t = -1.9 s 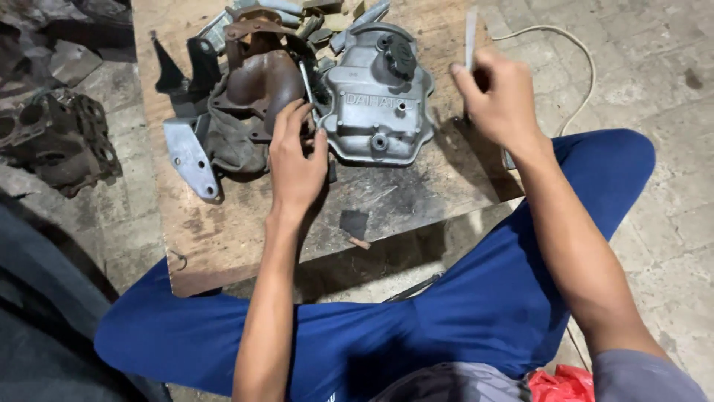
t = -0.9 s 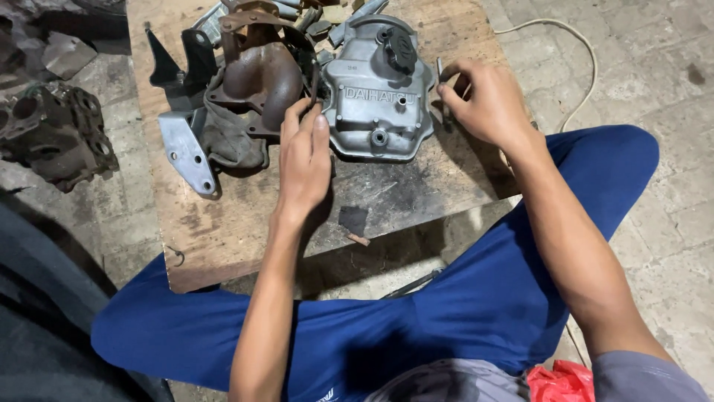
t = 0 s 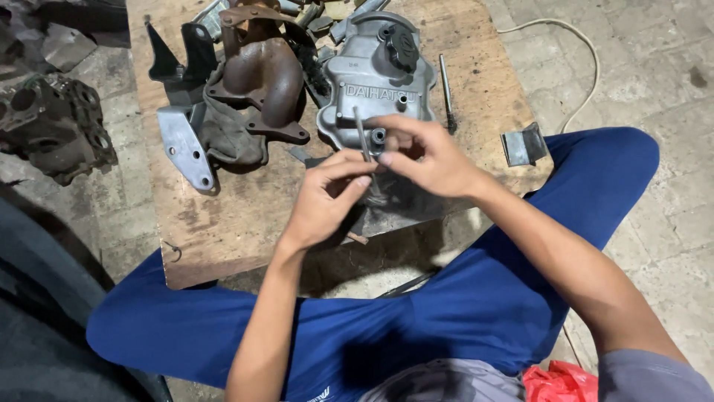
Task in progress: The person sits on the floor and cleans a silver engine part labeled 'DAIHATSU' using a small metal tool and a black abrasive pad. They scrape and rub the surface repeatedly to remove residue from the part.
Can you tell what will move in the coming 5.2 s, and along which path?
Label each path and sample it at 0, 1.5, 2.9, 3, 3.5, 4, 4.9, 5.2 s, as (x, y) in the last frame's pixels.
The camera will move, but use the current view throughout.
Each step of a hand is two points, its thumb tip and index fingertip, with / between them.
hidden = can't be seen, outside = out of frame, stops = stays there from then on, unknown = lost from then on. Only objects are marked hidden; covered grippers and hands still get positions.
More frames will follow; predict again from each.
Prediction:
thin metal scraping tool: (365, 145) (391, 156) (425, 105) (433, 99) (424, 107) (429, 105) (441, 97) (441, 101)
left hand: (369, 181)/(380, 168) (376, 184)/(363, 154) (353, 170)/(352, 143) (358, 175)/(353, 145) (375, 182)/(360, 141) stops
right hand: (382, 156)/(370, 126) (386, 159)/(380, 152) (411, 110)/(417, 118) (418, 100)/(424, 105) (409, 109)/(416, 115) (416, 109)/(421, 115) (425, 93)/(436, 109) (424, 95)/(439, 112)

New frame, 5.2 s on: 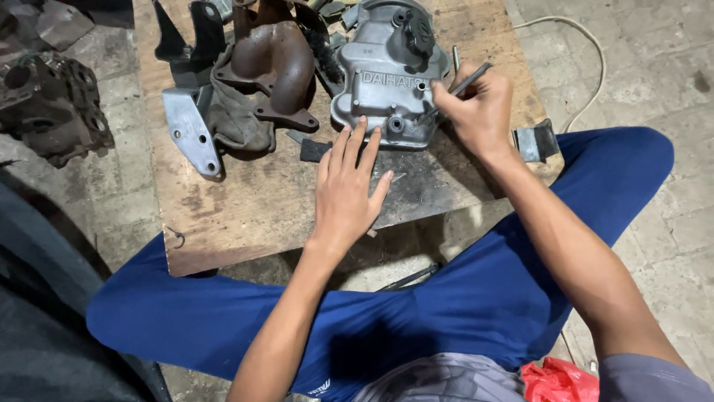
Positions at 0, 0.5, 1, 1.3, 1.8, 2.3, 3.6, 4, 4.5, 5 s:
thin metal scraping tool: (455, 93) (448, 92) (454, 83) (456, 83) (496, 55) (454, 91) (417, 118) (420, 114) (421, 117) (423, 110)
left hand: (389, 172)/(373, 129) (389, 173)/(373, 127) (388, 175)/(374, 128) (388, 175)/(374, 128) (388, 175)/(374, 130) (381, 173)/(363, 130) (379, 151)/(369, 129) stops
right hand: (438, 86)/(453, 104) (429, 87)/(447, 107) (437, 75)/(449, 94) (438, 76)/(445, 94) (478, 42)/(471, 41) (439, 84)/(427, 71) (405, 119)/(411, 122) (406, 113)/(414, 117) (403, 120)/(410, 120) (419, 120)/(417, 109)

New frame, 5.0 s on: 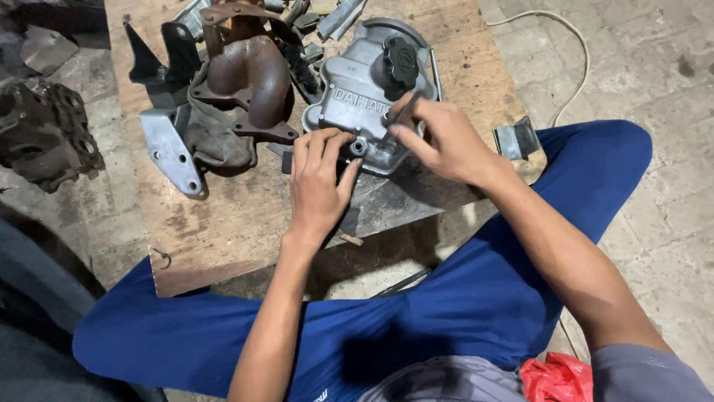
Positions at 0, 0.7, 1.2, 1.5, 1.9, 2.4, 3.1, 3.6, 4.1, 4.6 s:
right hand: (396, 129)/(393, 117) (392, 125)/(392, 111) (390, 130)/(389, 114) (389, 138)/(387, 122) (389, 146)/(387, 131) (393, 135)/(393, 123) (389, 142)/(385, 127) (393, 133)/(392, 120) (389, 139)/(386, 125) (396, 132)/(393, 119)

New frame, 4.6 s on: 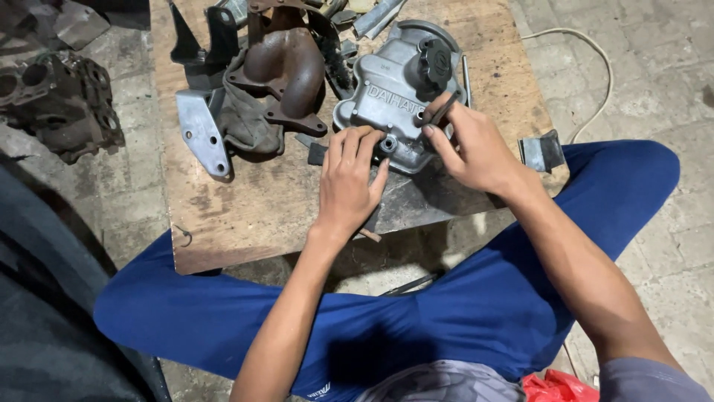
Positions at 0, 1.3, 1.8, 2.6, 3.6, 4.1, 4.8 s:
right hand: (429, 131)/(427, 117) (424, 133)/(425, 120) (423, 134)/(430, 125) (414, 129)/(430, 136) (424, 120)/(442, 132) (426, 114)/(435, 123) (424, 118)/(436, 124)

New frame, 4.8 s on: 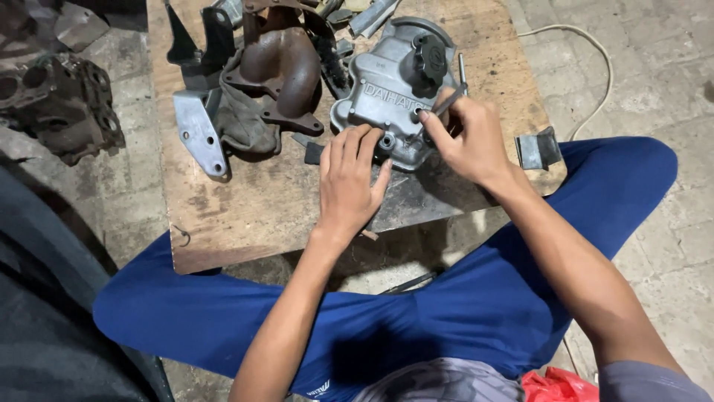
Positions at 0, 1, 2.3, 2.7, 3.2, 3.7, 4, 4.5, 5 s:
thin metal scraping tool: (441, 109) (427, 142) (442, 116) (417, 141) (455, 112) (433, 139) (452, 113) (448, 146) (461, 141)
right hand: (421, 115)/(434, 122) (420, 143)/(427, 140) (426, 133)/(436, 125) (415, 144)/(418, 137) (435, 128)/(445, 123) (422, 141)/(424, 136) (436, 127)/(440, 129) (442, 131)/(430, 133) (457, 131)/(459, 144)

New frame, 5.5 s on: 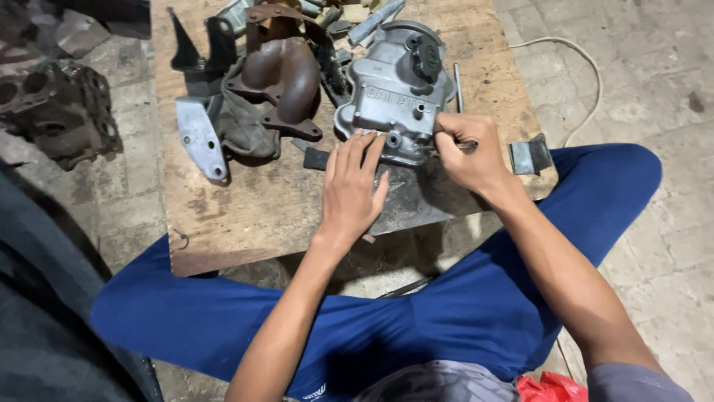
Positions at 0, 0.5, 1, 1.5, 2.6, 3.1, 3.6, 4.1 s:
thin metal scraping tool: (453, 146) (460, 140) (466, 147) (453, 158) (414, 177) (368, 181) (379, 181) (390, 195)
small dark gray abrasive pad: (300, 144) (300, 144) hidden hidden (324, 144) (322, 145) (339, 164) (371, 172)
left hand: (386, 171)/(383, 134) (387, 169)/(383, 132) (338, 148)/(345, 123) (321, 174)/(323, 154) (321, 151)/(316, 152) (310, 135)/(310, 164) (342, 154)/(341, 175) (367, 154)/(377, 177)
right hand: (444, 133)/(443, 148) (455, 132)/(458, 146) (453, 122)/(443, 125) (428, 136)/(425, 141) (400, 179)/(400, 172) (376, 188)/(365, 176) (402, 174)/(374, 159) (372, 204)/(376, 178)

